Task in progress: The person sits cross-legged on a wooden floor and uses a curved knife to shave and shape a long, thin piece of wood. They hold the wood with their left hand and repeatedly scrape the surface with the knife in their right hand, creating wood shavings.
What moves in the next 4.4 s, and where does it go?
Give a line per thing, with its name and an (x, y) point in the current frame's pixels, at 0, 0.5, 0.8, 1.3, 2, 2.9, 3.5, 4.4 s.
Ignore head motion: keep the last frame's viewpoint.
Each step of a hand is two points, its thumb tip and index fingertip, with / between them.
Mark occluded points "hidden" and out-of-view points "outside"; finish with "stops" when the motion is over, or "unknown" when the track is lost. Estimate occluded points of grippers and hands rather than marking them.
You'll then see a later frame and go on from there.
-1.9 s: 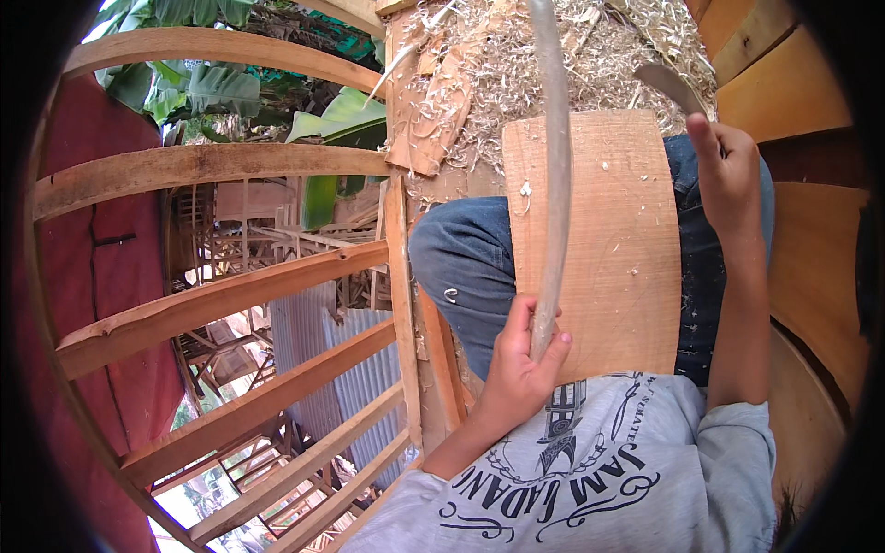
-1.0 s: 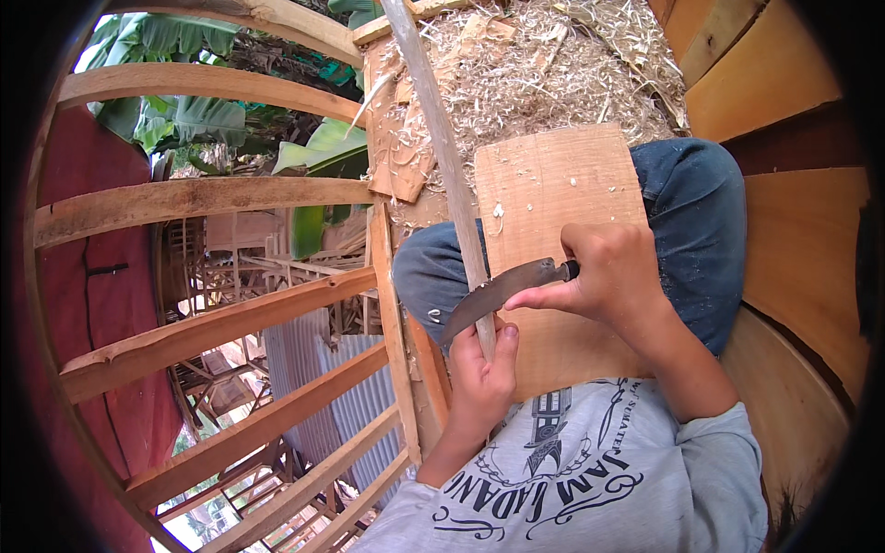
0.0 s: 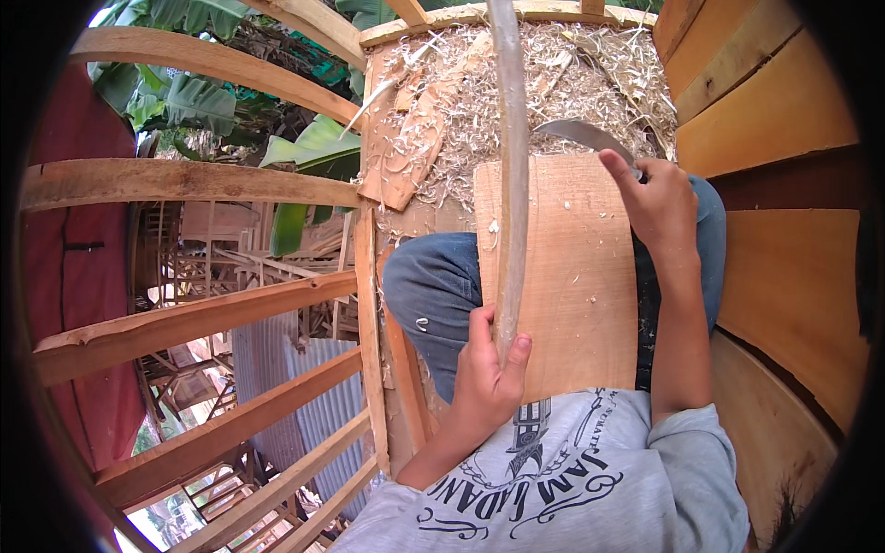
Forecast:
long thin wooden stick: (514, 173) (502, 161) (563, 176) (526, 163) (489, 160) (500, 168) (493, 175) (546, 188)
curved knife: (608, 145) (544, 243) (632, 134) (551, 264) (531, 272) (547, 198) (538, 240) (609, 116)
left hand: (526, 332)/(504, 310) (513, 320)/(494, 295) (534, 349)/(512, 323) (525, 339)/(493, 312) (504, 321)/(471, 298) (508, 325)/(478, 305) (503, 326)/(474, 307) (529, 350)/(503, 326)
right hand: (599, 155)/(642, 200) (529, 270)/(600, 255) (619, 143)/(660, 191) (535, 280)/(601, 274) (516, 296)/(579, 281) (531, 214)/(601, 226) (518, 263)/(583, 246) (599, 128)/(653, 168)

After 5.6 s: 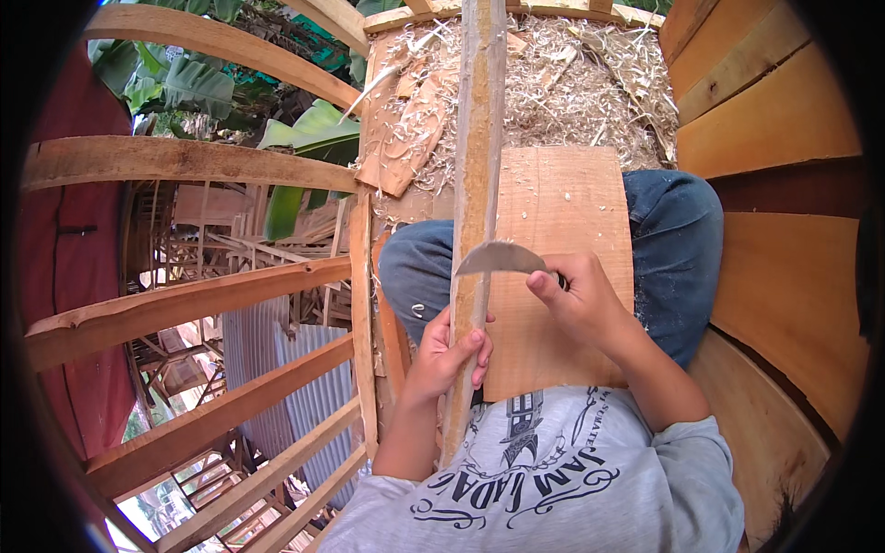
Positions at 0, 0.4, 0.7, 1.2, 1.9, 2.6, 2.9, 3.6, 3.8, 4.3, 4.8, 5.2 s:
long thin wooden stick: (477, 187) (475, 188) (487, 194) (468, 180) (508, 170) (501, 129) (464, 126) (465, 135) (474, 133) (477, 139) (455, 131) (450, 131)
curved knife: (523, 260) (523, 276) (532, 254) (613, 168) (562, 132) (549, 83) (509, 101) (482, 211) (502, 126) (496, 159) (489, 210) (498, 131)
left hand: (480, 330)/(489, 318) (488, 335)/(487, 309) (493, 328)/(486, 301) (483, 323)/(479, 289) (502, 324)/(497, 302) (503, 293)/(493, 279) (472, 287)/(466, 268) (457, 301)/(453, 286) (460, 298)/(453, 278) (460, 298)/(451, 278) (457, 297)/(449, 283) (456, 295)/(448, 286)
right hand: (519, 279)/(544, 298) (508, 300)/(573, 280) (515, 279)/(582, 257) (599, 179)/(634, 206) (544, 154)/(605, 170) (537, 97)/(595, 115) (510, 122)/(552, 137) (492, 218)/(517, 217) (520, 128)/(544, 163) (515, 182)/(532, 192) (510, 221)/(524, 221) (522, 150)/(540, 167)

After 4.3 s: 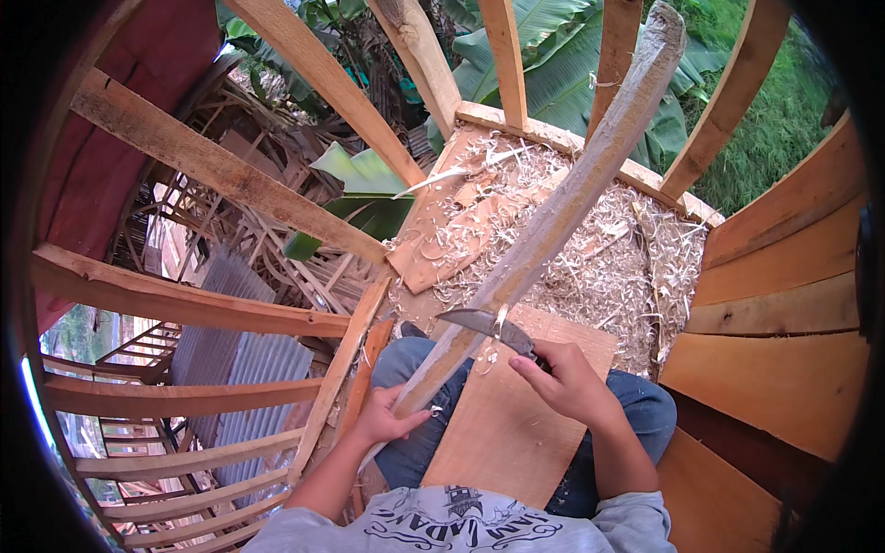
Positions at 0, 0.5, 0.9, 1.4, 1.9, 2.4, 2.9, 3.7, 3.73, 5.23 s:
long thin wooden stick: (503, 288) (488, 272) (484, 270) (482, 269) (477, 268) (475, 268) (471, 264) (482, 280) (492, 281) (474, 283)
curved knife: (509, 333) (483, 371) (522, 314) (501, 337) (581, 276) (631, 268) (511, 332) (676, 248) (692, 250) (532, 300)
right hand: (514, 362)/(524, 370) (495, 390)/(507, 388) (532, 343)/(540, 356) (512, 364)/(521, 370) (576, 306)/(569, 328) (620, 282)/(608, 304) (506, 346)/(530, 347) (669, 256)/(653, 292) (667, 261)/(653, 295) (516, 324)/(548, 327)

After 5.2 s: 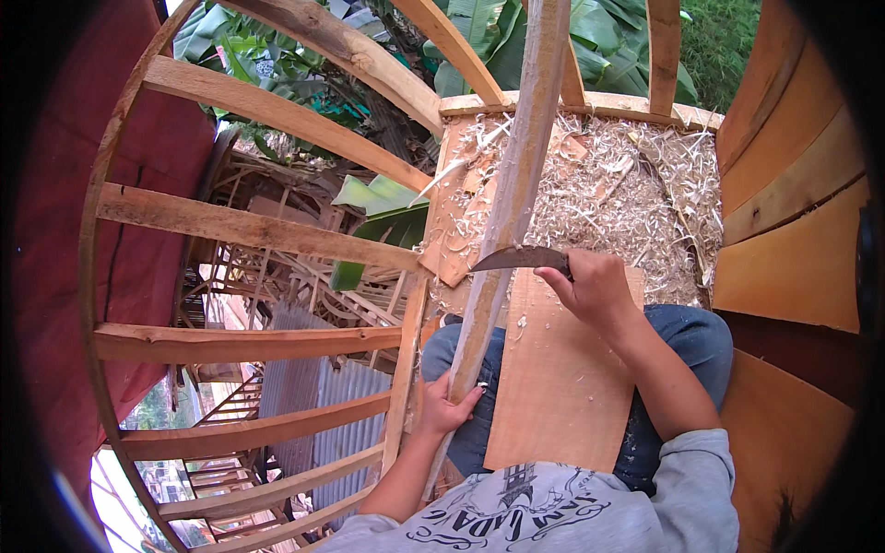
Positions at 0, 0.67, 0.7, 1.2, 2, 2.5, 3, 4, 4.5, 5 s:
long thin wooden stick: (496, 260) (501, 262) (499, 263) (494, 263) (490, 266) (488, 253) (517, 248) (562, 334) stops
curved knife: (542, 257) (535, 284) (518, 319) (540, 251) (536, 250) (502, 327) (601, 213) (619, 200) (610, 207) (611, 209)
left hand: (480, 391)/(474, 375) (481, 393)/(475, 379) (480, 393)/(475, 380) (478, 395)/(473, 379) (474, 396)/(468, 386) (473, 396)/(469, 382) (483, 393)/(475, 381) (454, 376)/(444, 360) (445, 337)/(433, 305) (506, 415)/(488, 392)
right hand: (532, 284)/(567, 280) (530, 302)/(559, 292) (524, 314)/(553, 302) (534, 279)/(561, 277) (524, 288)/(553, 287) (516, 308)/(548, 303) (585, 214)/(600, 246) (624, 198)/(615, 225) (607, 212)/(598, 238) (606, 216)/(591, 242)

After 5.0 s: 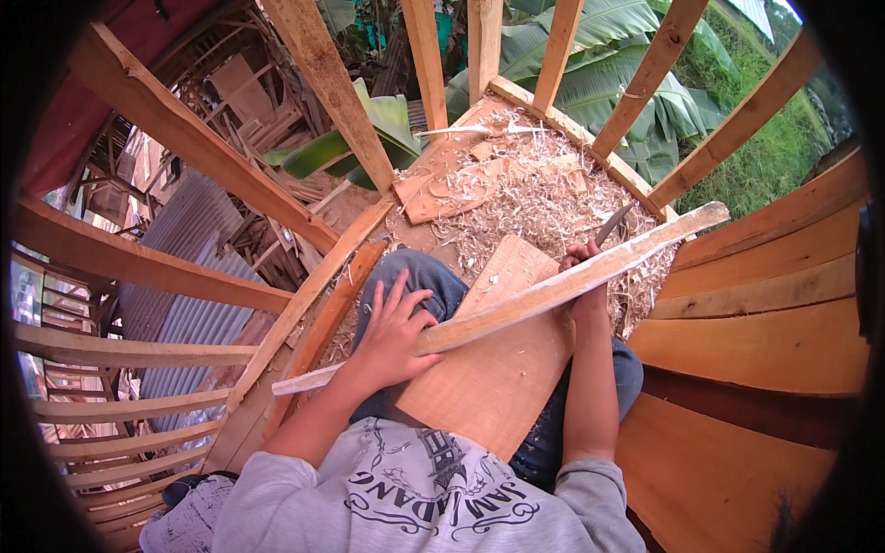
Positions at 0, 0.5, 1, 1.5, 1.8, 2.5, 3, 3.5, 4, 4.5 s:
long thin wooden stick: (514, 307) (491, 299) (507, 289) (508, 304) (521, 294) (524, 250) (514, 232) (491, 227) (474, 231) (490, 246)
curved knife: (600, 238) (590, 265) (596, 253) (614, 258) (623, 255) (527, 278) (503, 285) (488, 300) (486, 295) (503, 299)
left hand: (439, 358)/(433, 328) (435, 349)/(422, 321) (466, 348)/(452, 314) (454, 345)/(465, 315) (453, 356)/(457, 331) (475, 329)/(470, 309) (460, 324)/(452, 301) (440, 345)/(428, 323) (435, 349)/(420, 324) (446, 360)/(432, 334)
right hand: (593, 240)/(570, 252) (617, 244)/(580, 256) (570, 252)/(564, 253) (587, 248)/(592, 255) (592, 246)/(596, 254) (515, 290)/(543, 294) (488, 299)/(530, 306) (474, 316)/(519, 312) (469, 313)/(518, 310) (484, 315)/(538, 306)

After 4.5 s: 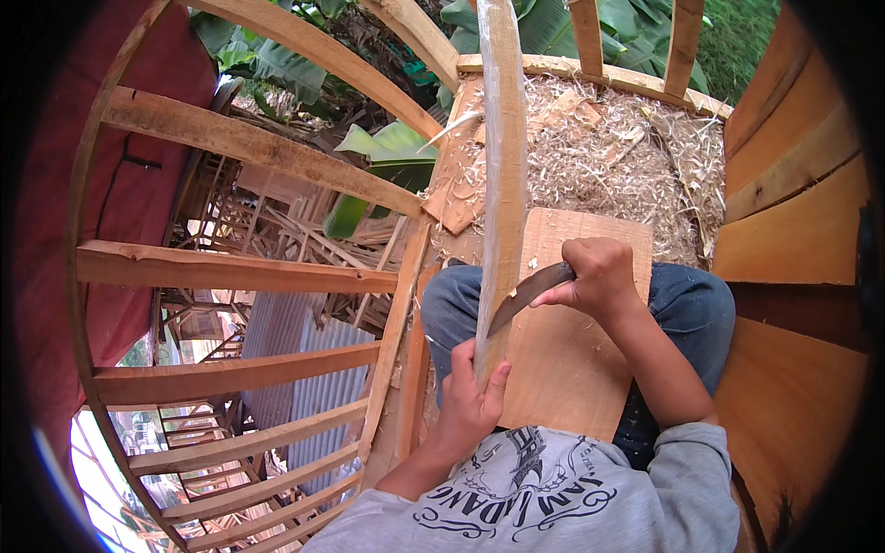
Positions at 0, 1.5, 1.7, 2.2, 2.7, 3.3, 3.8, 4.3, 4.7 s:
long thin wooden stick: (505, 235) (522, 234) (587, 255) (516, 230) (635, 264) (533, 227) (500, 267) (448, 370) (480, 285)
curved knife: (541, 282) (558, 245) (553, 249) (537, 261) (583, 221) (618, 187) (639, 200) (662, 230) (497, 355)
left hand: (504, 366)/(484, 344) (521, 363)/(509, 343) (529, 380)/(518, 360) (505, 358)/(499, 341) (537, 397)/(533, 372) (508, 375)/(509, 342) (496, 398)/(497, 367) (460, 443)/(468, 428) (487, 404)/(493, 382)
right hand: (527, 307)/(583, 273) (568, 235)/(605, 241) (708, 142)/(698, 191) (519, 286)/(569, 271) (672, 145)/(669, 195) (615, 199)/(639, 210) (631, 217)/(653, 227) (657, 192)/(658, 250) (486, 376)/(545, 368)

